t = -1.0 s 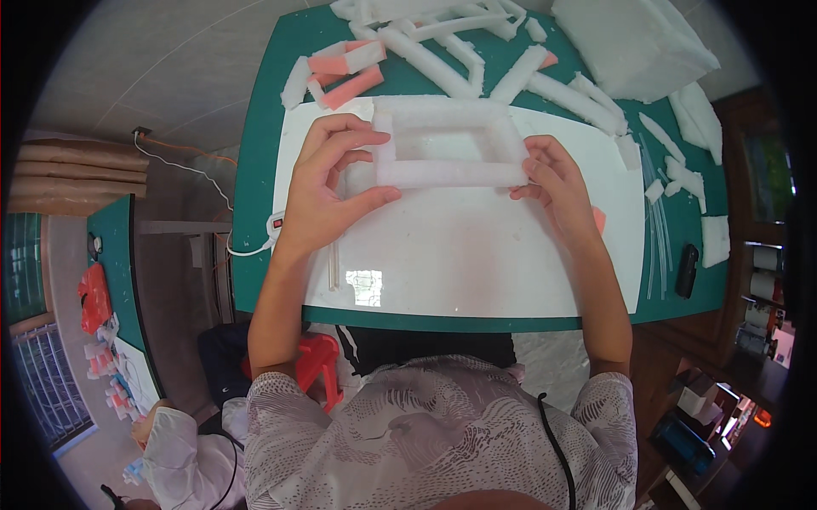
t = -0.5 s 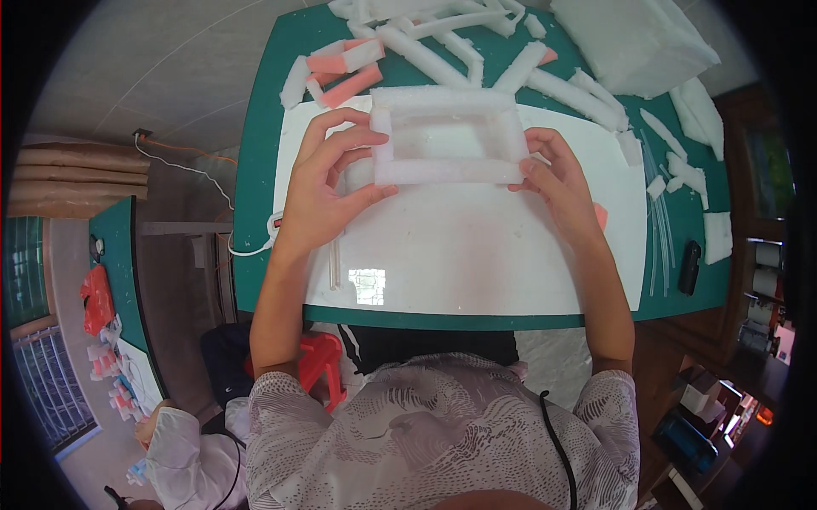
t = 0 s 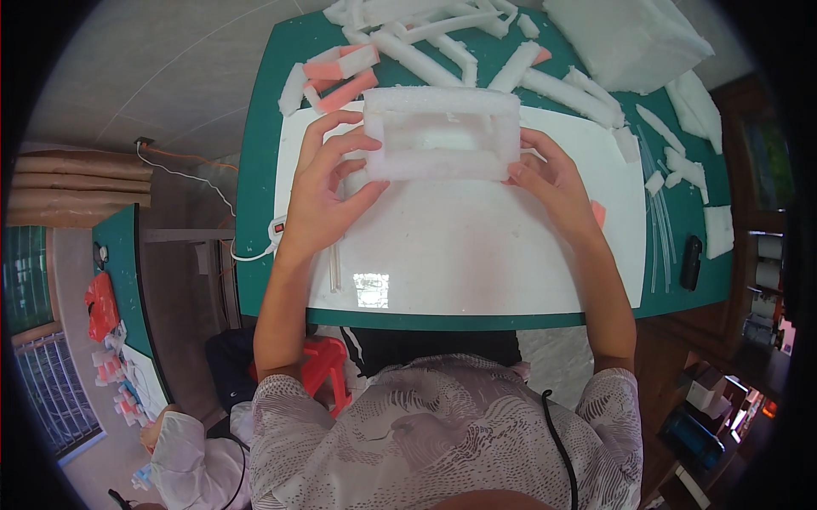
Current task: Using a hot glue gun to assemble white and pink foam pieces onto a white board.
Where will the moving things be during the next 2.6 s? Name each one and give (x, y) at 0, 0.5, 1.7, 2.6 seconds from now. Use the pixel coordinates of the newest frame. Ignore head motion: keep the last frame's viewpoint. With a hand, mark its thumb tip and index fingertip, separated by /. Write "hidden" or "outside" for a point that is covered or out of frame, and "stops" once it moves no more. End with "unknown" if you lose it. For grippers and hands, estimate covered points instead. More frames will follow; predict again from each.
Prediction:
white rectangular foam frame: (442, 134) (445, 128) (451, 170) (455, 172)
left hand: (383, 186)/(379, 146) (384, 185)/(380, 146) (400, 207)/(403, 144) (397, 173)/(395, 161)
right hand: (509, 169)/(506, 137) (509, 169)/(508, 137) (515, 158)/(509, 153) (514, 153)/(515, 158)

